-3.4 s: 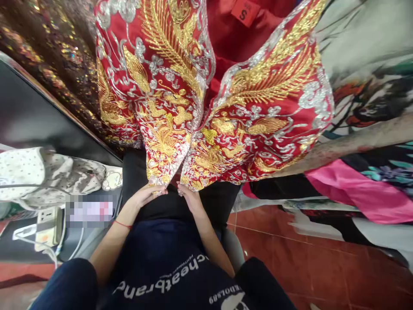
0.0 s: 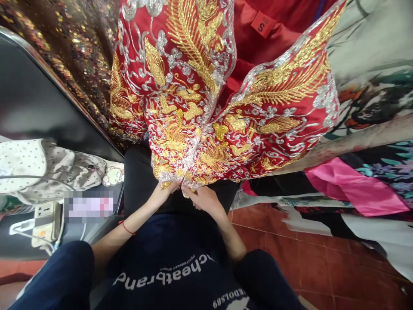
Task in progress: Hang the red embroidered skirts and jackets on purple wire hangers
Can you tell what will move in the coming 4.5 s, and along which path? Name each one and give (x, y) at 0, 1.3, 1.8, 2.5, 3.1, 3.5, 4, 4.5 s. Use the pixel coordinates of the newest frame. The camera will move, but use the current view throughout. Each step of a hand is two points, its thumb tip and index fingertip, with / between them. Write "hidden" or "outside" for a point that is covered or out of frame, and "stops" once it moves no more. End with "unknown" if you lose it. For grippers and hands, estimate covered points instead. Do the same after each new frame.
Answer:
red and gold embroidered jacket: (208, 110) (208, 109) (207, 112) (206, 112) (201, 117) stops
left hand: (181, 181)/(178, 185) (181, 182)/(177, 177) (182, 185)/(177, 181) (175, 184)/(173, 187) (178, 176)/(175, 176) (181, 158)/(174, 165) (186, 157)/(183, 161) (189, 155)/(188, 158)
right hand: (180, 189)/(194, 203) (186, 179)/(185, 183) (189, 174)/(190, 178) (176, 187)/(172, 185) (189, 155)/(182, 153) (186, 156)/(189, 157) (194, 150)/(192, 153) (210, 129)/(202, 128)

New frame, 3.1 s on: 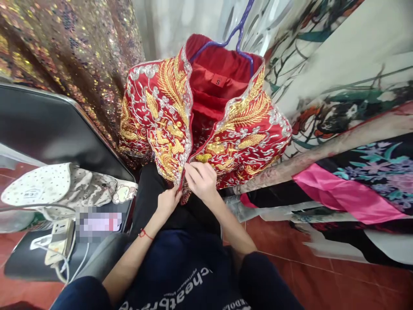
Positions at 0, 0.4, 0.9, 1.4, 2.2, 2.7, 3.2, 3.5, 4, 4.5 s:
red and gold embroidered jacket: (197, 138) (196, 138) (197, 141) (196, 138) (197, 140) (196, 139) (202, 121) (197, 126) (196, 131) (197, 135)
left hand: (180, 191)/(178, 192) (180, 174)/(175, 180) (185, 173)/(182, 176) (188, 171)/(187, 173) (189, 159)/(185, 165) (153, 81)/(147, 69) (126, 31)/(122, 39) (147, 42)/(148, 63) (156, 73)/(151, 100) (160, 75)/(153, 98)
right hand: (185, 171)/(179, 169) (182, 171)/(184, 171) (188, 166)/(188, 169) (196, 148)/(192, 148) (204, 116)/(206, 130) (264, 120)/(278, 108) (310, 87)/(294, 94) (269, 93)/(270, 88) (252, 97)/(249, 118) (247, 109)/(253, 97)

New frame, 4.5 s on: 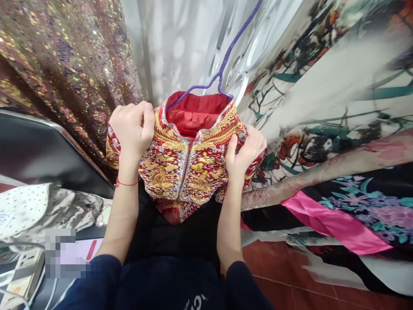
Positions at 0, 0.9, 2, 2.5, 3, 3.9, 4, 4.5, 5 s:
red and gold embroidered jacket: (187, 159) (186, 165) (195, 156) (195, 156) (198, 153) (196, 148) (196, 149) (199, 151) (197, 157)
left hand: (151, 105)/(144, 124) (154, 114)/(151, 131) (184, 179)/(181, 179) (176, 181)/(170, 186) (171, 183)/(166, 189) (166, 187)/(166, 195) (168, 188)/(166, 196) (157, 184)/(156, 195) (149, 171)/(160, 164)
right hand: (235, 137)/(241, 124) (192, 148)/(188, 162) (187, 180)/(182, 183) (181, 185)/(181, 194) (180, 188)/(180, 196) (170, 196)/(171, 197) (169, 196)/(170, 197) (166, 200)/(166, 202) (219, 112)/(227, 108)

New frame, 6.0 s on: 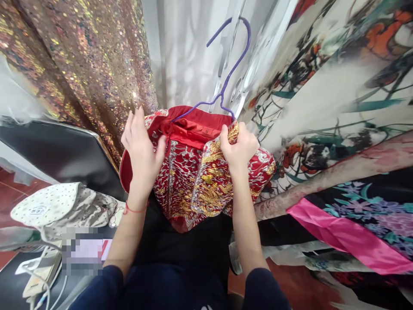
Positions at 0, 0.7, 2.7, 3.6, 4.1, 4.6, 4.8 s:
red and gold embroidered jacket: (210, 164) (214, 171) (254, 211) (213, 209) (179, 218) (156, 212) (153, 211)
red embroidered skirt: (183, 174) (183, 174) (195, 173) (194, 162) stops
left hand: (162, 137)/(151, 116) (165, 122)/(172, 123) (172, 128)/(162, 137) (183, 186)/(187, 189) (151, 192)/(143, 203) unknown
right hand: (224, 126)/(227, 138) (221, 128)/(225, 138) (313, 188)/(290, 191) (242, 161)/(240, 163) (238, 175)/(237, 162) (227, 181)/(229, 168) (202, 207)/(216, 186)

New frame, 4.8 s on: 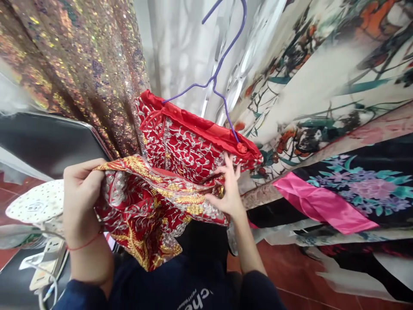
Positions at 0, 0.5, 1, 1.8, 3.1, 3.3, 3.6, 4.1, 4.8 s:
red and gold embroidered jacket: (155, 198) (151, 196) (139, 198) (145, 192) (30, 145) (77, 146) (72, 153) (19, 154) (40, 137)
red embroidered skirt: (190, 151) (190, 151) (190, 151) (190, 151) (190, 151) (190, 151) (190, 151) (190, 151) (183, 164)
left hand: (105, 179)/(101, 188) (98, 170)/(105, 170) (80, 163)/(90, 159) (102, 163)/(96, 170) unknown
right hand: (202, 193)/(215, 173) (178, 212)/(183, 190) (166, 222)/(166, 220) (179, 173)/(175, 173) (94, 160)/(72, 156) (101, 170)/(75, 170) (117, 131)/(86, 114) (82, 153)/(59, 141) (150, 160)/(146, 152)

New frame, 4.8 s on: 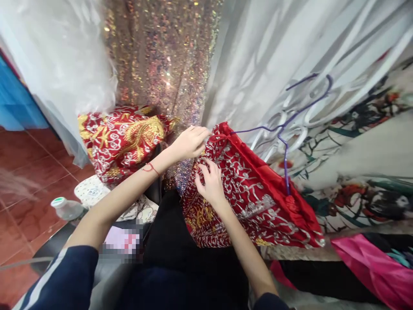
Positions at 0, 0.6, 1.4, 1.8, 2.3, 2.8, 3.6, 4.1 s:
red embroidered skirt: (242, 191) (254, 192) (264, 199) (262, 196) (259, 197) (265, 196) stops
purple wire hanger: (281, 129) (296, 125) (309, 131) (303, 130) stops
left hand: (205, 143)/(211, 139) (227, 137)/(217, 147) (234, 163)/(229, 163) (236, 162)/(228, 161) (229, 168)/(231, 159) (220, 172)/(230, 160) (234, 170)/(230, 162) (228, 168)/(230, 160)
right hand: (198, 175)/(197, 167) (246, 182)/(240, 180) (229, 184)/(228, 187) (238, 201)/(239, 203) (252, 204)/(251, 208) (232, 176)/(234, 190) (236, 170)/(237, 180) (239, 194)/(233, 206)

